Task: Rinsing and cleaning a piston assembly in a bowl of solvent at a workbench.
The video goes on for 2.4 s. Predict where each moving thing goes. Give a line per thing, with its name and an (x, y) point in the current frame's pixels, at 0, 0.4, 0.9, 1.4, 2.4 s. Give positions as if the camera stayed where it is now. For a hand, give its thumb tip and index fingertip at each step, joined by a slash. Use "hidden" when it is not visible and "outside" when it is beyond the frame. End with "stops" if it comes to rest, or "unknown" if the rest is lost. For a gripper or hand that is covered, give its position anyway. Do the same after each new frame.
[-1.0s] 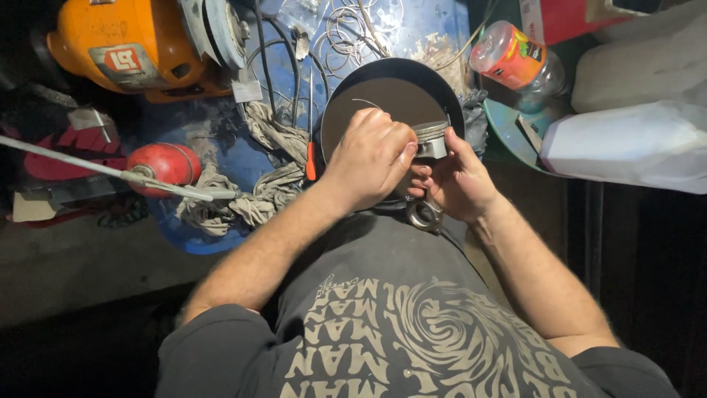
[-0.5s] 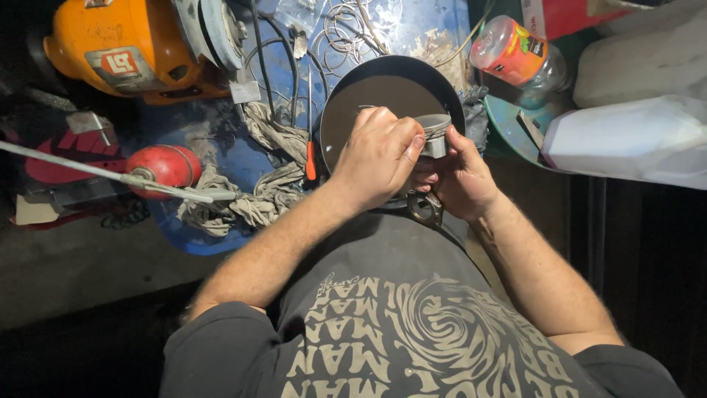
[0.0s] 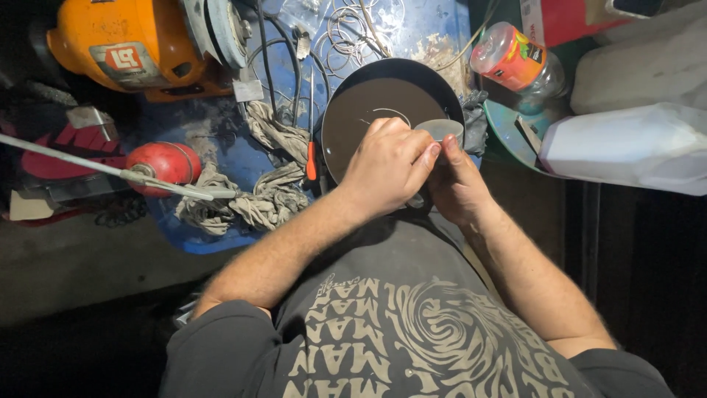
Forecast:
metal piston with connecting rod: (437, 139) (434, 148) (417, 148) (416, 147) (413, 152)
thin metal piston ring: (391, 113) (376, 124) (363, 117) (359, 122) (346, 148)
left hand: (434, 149)/(424, 159) (433, 157)/(418, 171) (422, 157)/(408, 163) (424, 151)/(411, 157) (414, 166)/(400, 178)
right hand: (448, 135)/(417, 150) (445, 147)/(417, 162) (431, 148)/(404, 166) (431, 145)/(406, 159) (426, 159)/(414, 147)

